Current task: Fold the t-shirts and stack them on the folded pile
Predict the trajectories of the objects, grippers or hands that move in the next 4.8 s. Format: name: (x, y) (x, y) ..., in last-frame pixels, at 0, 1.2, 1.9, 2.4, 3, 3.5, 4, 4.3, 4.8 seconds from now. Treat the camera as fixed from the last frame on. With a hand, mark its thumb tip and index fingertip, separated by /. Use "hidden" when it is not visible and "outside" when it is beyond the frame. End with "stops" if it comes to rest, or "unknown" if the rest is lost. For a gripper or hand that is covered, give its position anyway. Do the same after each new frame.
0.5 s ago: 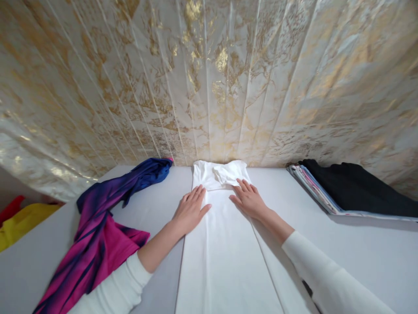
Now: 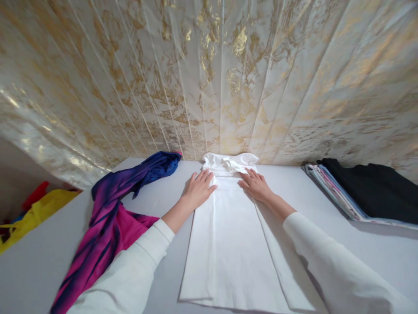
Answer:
white t-shirt: (232, 225) (237, 221) (235, 223) (237, 225) (233, 214) (233, 214) (233, 214) (233, 211) (235, 221)
left hand: (215, 186)/(213, 174) (293, 284)/(283, 283) (295, 298)/(286, 290) outside/(285, 300) (276, 291)/(297, 300) unknown
right hand: (241, 183)/(240, 174) outside/(311, 313) (315, 308)/outside (309, 299)/outside (256, 168)/(255, 169) (250, 167)/(257, 169) (249, 160)/(251, 165) (258, 177)/(256, 169) (255, 214)/(255, 194)

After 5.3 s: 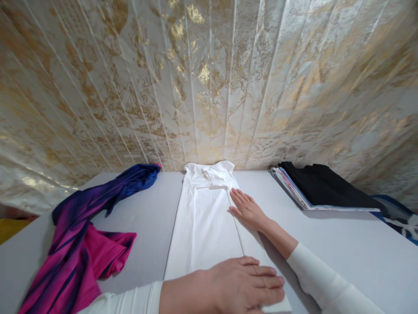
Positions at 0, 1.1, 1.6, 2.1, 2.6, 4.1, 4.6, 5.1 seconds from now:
white t-shirt: (213, 227) (208, 237) (206, 216) (208, 213) (209, 212) (208, 215) (207, 216) (204, 216)
left hand: outside/(289, 302) (187, 301)/(190, 268) (185, 176)/(185, 173) (183, 176)/(185, 178) (182, 176)/(185, 178) (184, 176)/(185, 178) (180, 174)/(187, 173) (187, 200)/(186, 188)
right hand: (230, 208)/(230, 194) (231, 283)/(226, 242) (195, 199)/(194, 187) (204, 189)/(203, 181) (232, 177)/(231, 177) (214, 187)/(212, 175) (189, 195)/(192, 183) (190, 196)/(192, 184)

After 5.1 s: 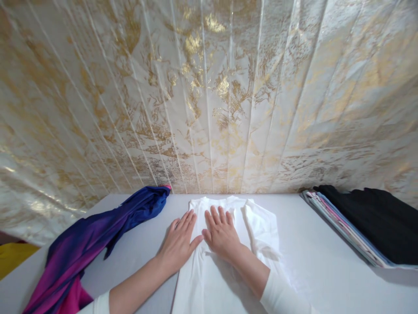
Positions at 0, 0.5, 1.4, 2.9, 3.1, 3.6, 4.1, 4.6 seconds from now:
white t-shirt: (223, 262) (232, 253) stops
left hand: (201, 236)/(199, 218) (222, 243)/(221, 222) (219, 236)/(230, 233) (217, 213)/(215, 202) (213, 214)/(212, 204) (219, 229)/(226, 218) (237, 242)/(230, 218) (226, 233)/(226, 216)
right hand: (204, 231)/(206, 212) (267, 215)/(262, 208) (255, 199)/(249, 194) (250, 200)/(242, 199) (248, 200)/(241, 200) (237, 219)/(232, 205) (232, 224)/(229, 208) (232, 212)/(233, 199)

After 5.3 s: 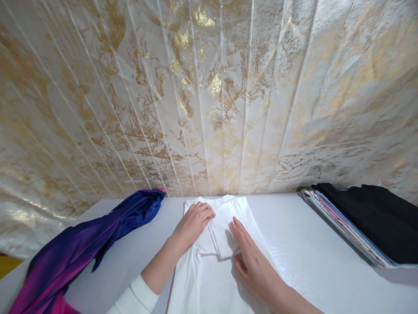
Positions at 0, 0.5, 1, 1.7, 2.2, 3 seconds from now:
left hand: (209, 217)/(215, 218) (207, 213)/(209, 214) (204, 213)/(207, 216) (230, 234)/(232, 219) (232, 238)/(222, 216) (225, 245)/(217, 218)
right hand: (244, 258)/(232, 225) (248, 255)/(238, 223) (248, 265)/(221, 246) (249, 277)/(219, 263) (231, 220)/(220, 213) (228, 224)/(224, 209)

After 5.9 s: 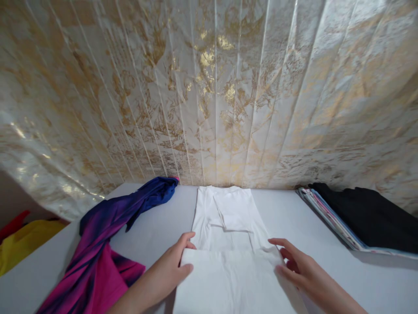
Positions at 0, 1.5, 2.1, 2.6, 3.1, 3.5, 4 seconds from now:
left hand: (190, 264)/(196, 235) (202, 293)/(212, 270) unknown
right hand: (276, 262)/(268, 244) (247, 313)/(240, 264) unknown

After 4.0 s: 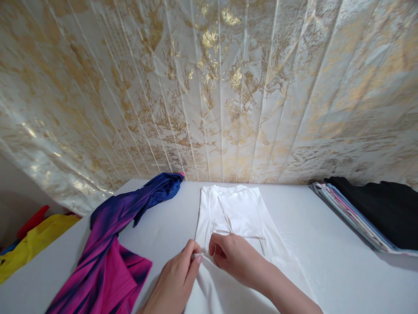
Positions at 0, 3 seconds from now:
left hand: (198, 255)/(200, 263) (230, 303)/(238, 293)
right hand: (221, 257)/(210, 257) (289, 251)/(290, 255)

